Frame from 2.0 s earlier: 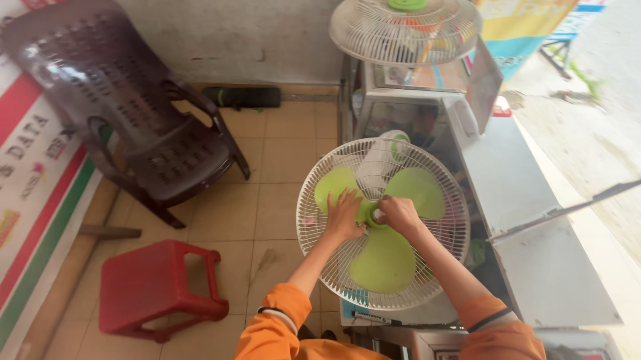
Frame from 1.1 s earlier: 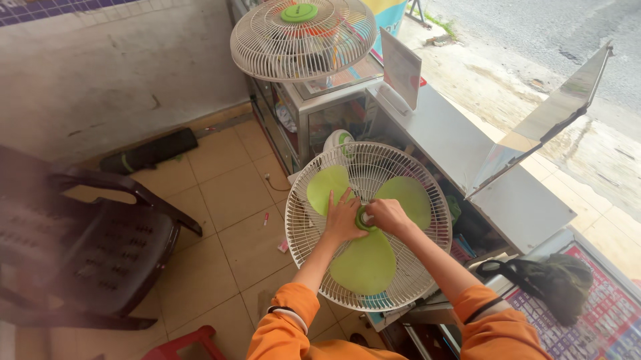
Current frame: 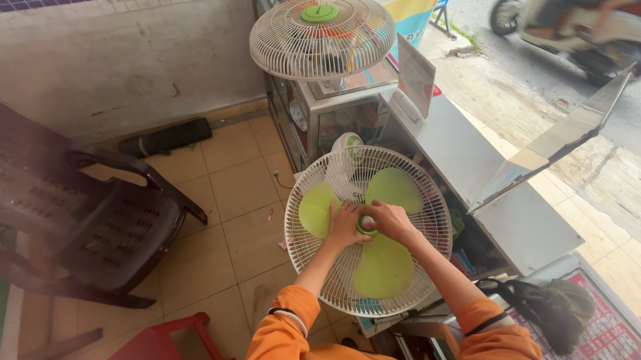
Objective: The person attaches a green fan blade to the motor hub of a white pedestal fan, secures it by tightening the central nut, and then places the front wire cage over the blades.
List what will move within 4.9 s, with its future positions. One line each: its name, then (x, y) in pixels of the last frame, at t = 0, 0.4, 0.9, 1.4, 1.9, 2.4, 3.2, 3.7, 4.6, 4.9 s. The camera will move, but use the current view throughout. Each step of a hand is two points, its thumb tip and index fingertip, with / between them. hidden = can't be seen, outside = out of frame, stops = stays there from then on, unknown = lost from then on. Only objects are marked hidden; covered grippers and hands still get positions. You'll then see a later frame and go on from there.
right hand: (369, 225)/(366, 215) (368, 222)/(381, 218) (366, 215)/(380, 220) (367, 216)/(374, 217) (368, 224)/(376, 219) (370, 227)/(367, 218) (370, 225)/(370, 217) (372, 224)/(382, 217) (371, 227)/(370, 208) (370, 226)/(374, 213)

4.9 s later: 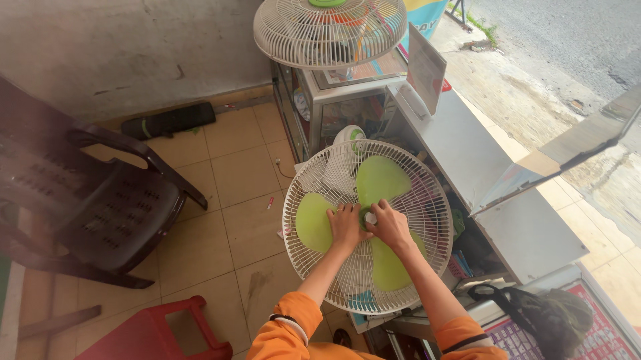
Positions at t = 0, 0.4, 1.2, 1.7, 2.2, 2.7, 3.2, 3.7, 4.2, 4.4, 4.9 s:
small white blade nut: (371, 218) (405, 204) hidden hidden hidden hidden hidden hidden hidden hidden hidden
left hand: (372, 234)/(359, 209) (377, 237)/(358, 205) (293, 199)/(281, 195) (297, 203)/(283, 202) (292, 202)/(289, 207) (291, 202)/(289, 203) (295, 202)/(288, 202) (291, 207)/(290, 200) (293, 205)/(293, 199) (290, 203)/(281, 196) (365, 227)/(368, 226)
right hand: (368, 225)/(373, 211) (412, 198)/(405, 201) (372, 243)/(386, 249) (372, 241)/(386, 232) (387, 226)/(397, 203) (379, 253)/(384, 236) (363, 239)/(382, 205) (355, 224)/(378, 214) (372, 240)/(377, 197) (370, 236)/(384, 208) (377, 219)/(387, 212)

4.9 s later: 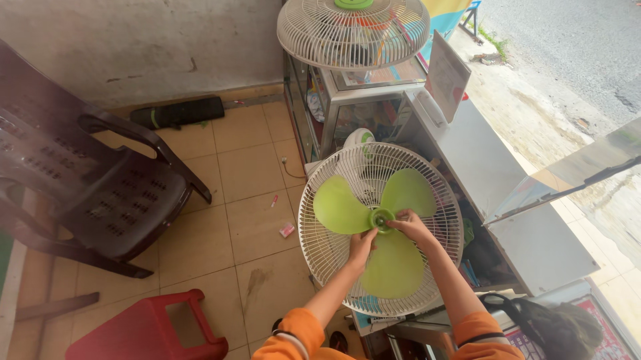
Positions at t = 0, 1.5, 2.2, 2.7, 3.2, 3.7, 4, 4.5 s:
small white blade nut: hidden hidden hidden (395, 215) (385, 219) stops
left hand: (376, 229)/(378, 228) (302, 216)/(298, 227) (318, 213)/(293, 198) (382, 238)/(376, 214) (383, 238)/(376, 208) stops
right hand: (388, 222)/(397, 215) (371, 235)/(388, 213) (377, 227)/(401, 220) (393, 218)/(397, 207) (382, 227)/(385, 215) (387, 228)/(381, 215) (389, 226)/(383, 221) (382, 221)/(393, 220)

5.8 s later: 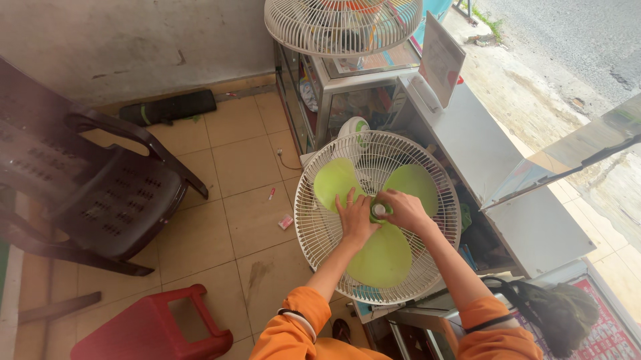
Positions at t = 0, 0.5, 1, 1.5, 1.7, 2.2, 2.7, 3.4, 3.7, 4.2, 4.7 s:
small white blade nut: (380, 209) (416, 213) hidden hidden hidden hidden hidden (394, 200) (384, 202) (378, 204) (372, 207)
left hand: (380, 227)/(371, 198) (334, 213)/(324, 205) (370, 227)/(364, 210) (372, 216)/(372, 216) (378, 227)/(375, 217) (375, 233)/(378, 220) (376, 225)/(374, 217) stops
right hand: (380, 216)/(381, 202) (423, 204)/(415, 204) (384, 230)/(384, 218) (393, 225)/(388, 215) (384, 213)/(388, 213) (390, 214)/(387, 214) (386, 211)/(381, 210) (397, 187)/(390, 199) (383, 208)/(384, 196) (378, 210)/(377, 209) (383, 210)/(370, 204)

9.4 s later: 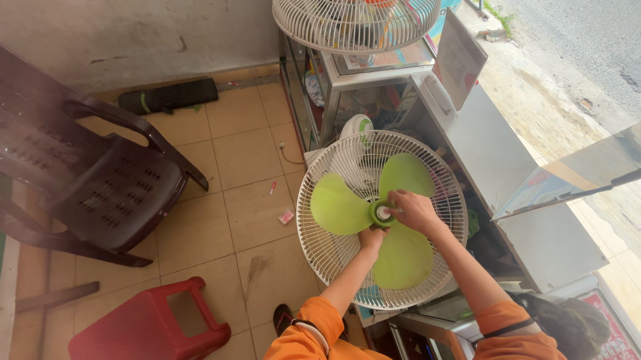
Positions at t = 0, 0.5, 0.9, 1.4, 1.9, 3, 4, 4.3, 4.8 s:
green three-blade fan propeller: (382, 213) (380, 214) (381, 213) (380, 213) (379, 214) (382, 210) (377, 204) (393, 180) (422, 187)
small white blade nut: (384, 212) (381, 213) (382, 212) (381, 213) (381, 215) (417, 212) (416, 210) hidden hidden
left hand: (386, 231)/(381, 219) (385, 228)/(379, 216) (387, 229)/(380, 218) (383, 228)/(378, 215) (386, 229)/(377, 216) (365, 249)/(359, 229) (383, 215)/(371, 185) (387, 214)/(371, 180) (391, 236)/(372, 196)
right hand: (386, 210)/(393, 204) (383, 221)/(379, 209) (389, 212)/(390, 201) (382, 216)/(386, 203) (381, 223)/(385, 211) (379, 231)/(397, 203) (377, 227)/(369, 197) (386, 205)/(387, 166) (434, 196)/(412, 166)

